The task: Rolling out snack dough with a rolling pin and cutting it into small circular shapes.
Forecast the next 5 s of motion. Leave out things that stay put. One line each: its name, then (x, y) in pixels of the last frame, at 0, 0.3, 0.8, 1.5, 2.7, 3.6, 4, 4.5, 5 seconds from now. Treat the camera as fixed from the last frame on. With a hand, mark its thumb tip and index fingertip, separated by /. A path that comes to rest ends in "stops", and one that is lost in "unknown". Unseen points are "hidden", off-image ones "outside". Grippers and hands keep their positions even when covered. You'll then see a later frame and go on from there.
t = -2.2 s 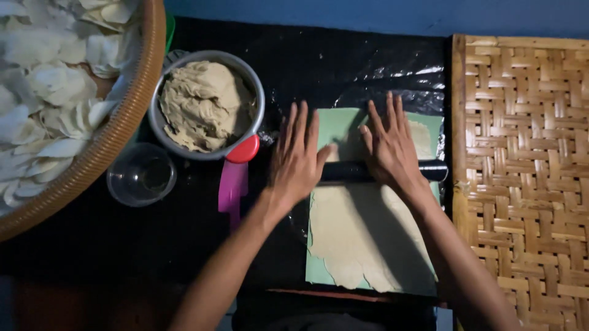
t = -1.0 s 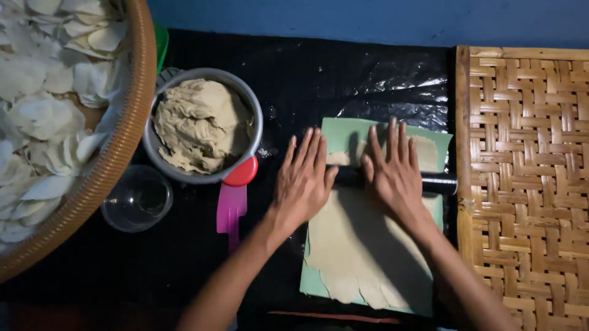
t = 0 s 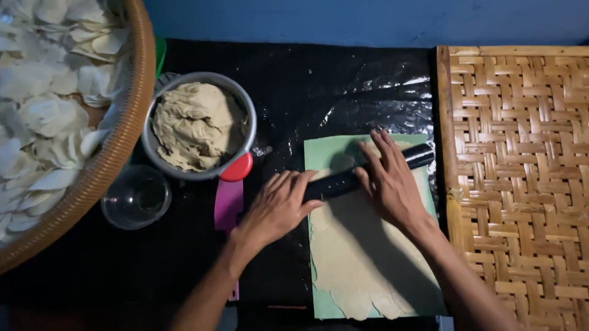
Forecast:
black rolling pin: (352, 179) (350, 200) (352, 191) (351, 188) (355, 148) (363, 127) (359, 142) (363, 150) (353, 175)
left hand: (319, 207)/(313, 174) (310, 224)/(307, 198) (322, 185)/(306, 154) (321, 185)/(312, 157) (334, 121)/(318, 98) (331, 152)/(324, 126) (333, 161)/(334, 134) (338, 159)/(333, 122) (337, 194)/(330, 163)
right hand: (358, 172)/(362, 144) (363, 219)/(367, 190) (354, 190)/(370, 158) (358, 168)/(379, 139) (371, 100)/(381, 84) (435, 107)/(437, 103) (393, 114)/(406, 88) (395, 140)/(416, 115) (393, 190)/(409, 162)

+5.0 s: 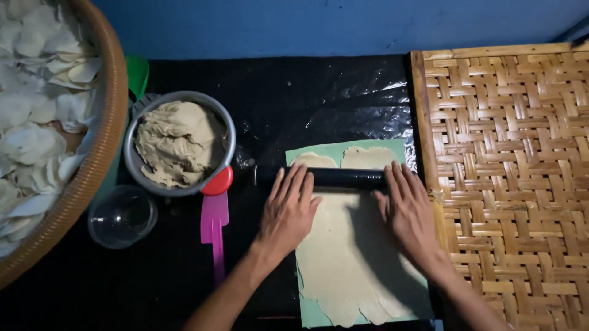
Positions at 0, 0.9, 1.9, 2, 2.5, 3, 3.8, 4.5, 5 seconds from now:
black rolling pin: (335, 178) (335, 188) (308, 130) (305, 124) (268, 113) stops
small black round cutter: hidden hidden hidden (342, 142) (297, 168) (301, 166) (318, 167) (324, 160) (299, 192)
left hand: (320, 198)/(310, 168) (320, 209)/(314, 179) (317, 177)/(304, 167) (296, 155)/(281, 148) (282, 130)/(261, 129) stops
right hand: (377, 191)/(389, 162) (372, 208)/(385, 175) (296, 132)/(305, 106) (324, 146)/(339, 132) (295, 179)/(304, 158) (300, 170)/(307, 155) (315, 177)/(324, 159) (319, 171)/(333, 161) (296, 203)/(306, 184)

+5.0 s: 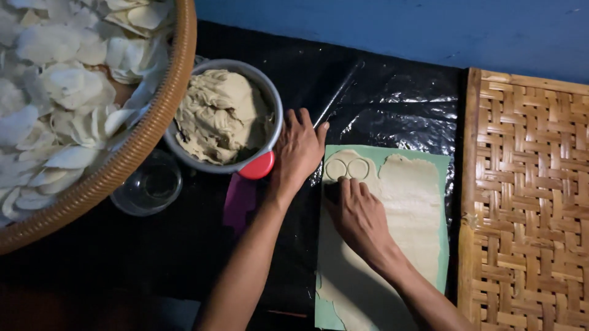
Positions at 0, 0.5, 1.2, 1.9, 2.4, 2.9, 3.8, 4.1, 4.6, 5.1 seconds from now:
small black round cutter: (333, 191) (331, 188) (356, 192) (363, 186) (382, 194) (373, 186) (394, 173) (388, 170) (397, 168) (414, 174)
left hand: (327, 123)/(305, 117) (327, 122)/(304, 112) (327, 122)/(305, 114) (334, 142)/(304, 110) (333, 143)/(303, 113) stops
right hand: (328, 202)/(341, 185) (330, 195)/(344, 181) (347, 199)/(363, 186) (363, 196)/(374, 182) (381, 203)/(391, 185) (374, 195)/(385, 181) (392, 182)/(402, 160) (380, 173)/(398, 167) (388, 174)/(407, 168) (410, 176)/(421, 171)

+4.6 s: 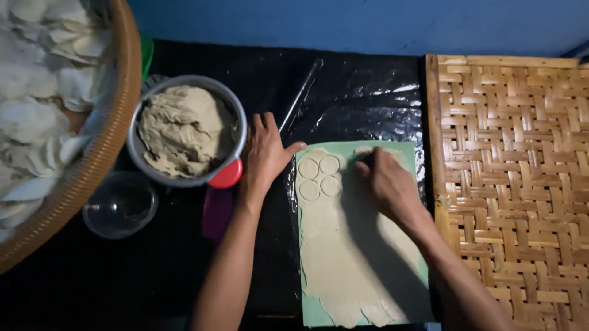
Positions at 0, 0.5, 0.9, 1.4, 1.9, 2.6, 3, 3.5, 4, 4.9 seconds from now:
light green mat: (361, 231) (361, 231) (361, 231) (361, 231) (361, 231) (361, 231) (361, 231) (361, 231) (361, 231) (371, 205)
flat sheet of dough: (358, 233) (358, 233) (358, 233) (358, 233) (358, 233) (358, 233) (358, 233) (358, 233) (358, 233) (368, 208)
small black round cutter: (368, 161) (385, 164) (381, 161) (415, 183) (375, 183) (405, 186) (399, 183) (394, 178) (414, 203) (358, 191)
left hand: (302, 146)/(270, 117) (302, 148)/(271, 119) (304, 147)/(270, 117) (304, 148)/(272, 119) (304, 147)/(270, 116) (304, 146)/(271, 115) (305, 147)/(271, 117) (305, 147)/(273, 119) (320, 148)/(317, 126) (308, 126)/(308, 123)
right hand: (361, 168)/(378, 159) (381, 167)/(391, 161) (372, 166)/(390, 163) (407, 183)/(422, 178) (363, 186)/(381, 184) (391, 186)/(408, 184) (385, 183)/(405, 180) (385, 179)/(407, 175) (400, 205)/(417, 200) (430, 130)/(426, 136)

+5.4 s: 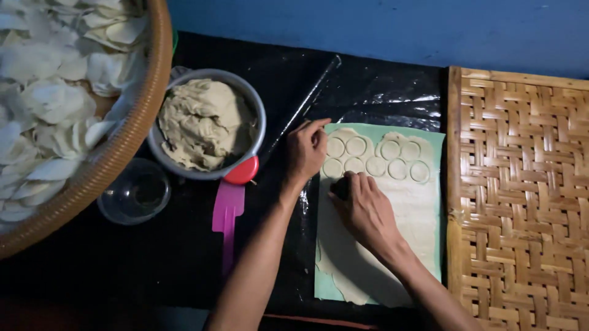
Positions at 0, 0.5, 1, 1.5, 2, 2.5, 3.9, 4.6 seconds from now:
small black round cutter: (341, 188) (329, 188) (364, 190) (353, 184) (377, 184) (380, 184) (401, 188) (425, 189)
right hand: (333, 196)/(349, 176) (325, 192)/(338, 186) (352, 193)/(370, 179) (351, 188)/(366, 186) (362, 191)/(379, 187) (366, 186)/(386, 185) (394, 188)/(415, 188) (413, 188)/(436, 194)

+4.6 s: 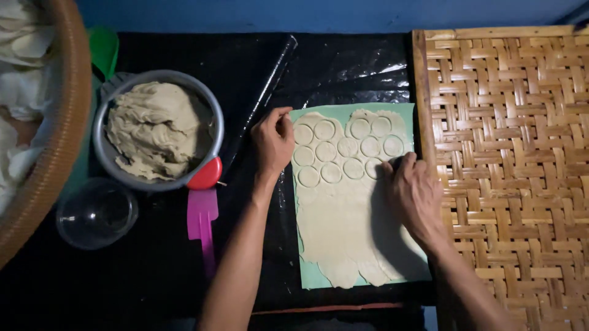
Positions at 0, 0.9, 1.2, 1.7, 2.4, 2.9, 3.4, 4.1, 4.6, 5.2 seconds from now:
small black round cutter: (397, 165) (307, 198) (304, 197) (339, 197) (329, 192) (356, 192) (353, 190) (379, 193) (375, 191) (403, 193)
right hand: (385, 166)/(408, 168) (299, 208)/(315, 190) (301, 206)/(312, 192) (324, 203)/(344, 190) (321, 200)/(339, 188) (345, 197)/(366, 183) (350, 196)/(365, 188) (365, 198)/(387, 186) (365, 194)/(387, 188) (389, 196)/(412, 191)

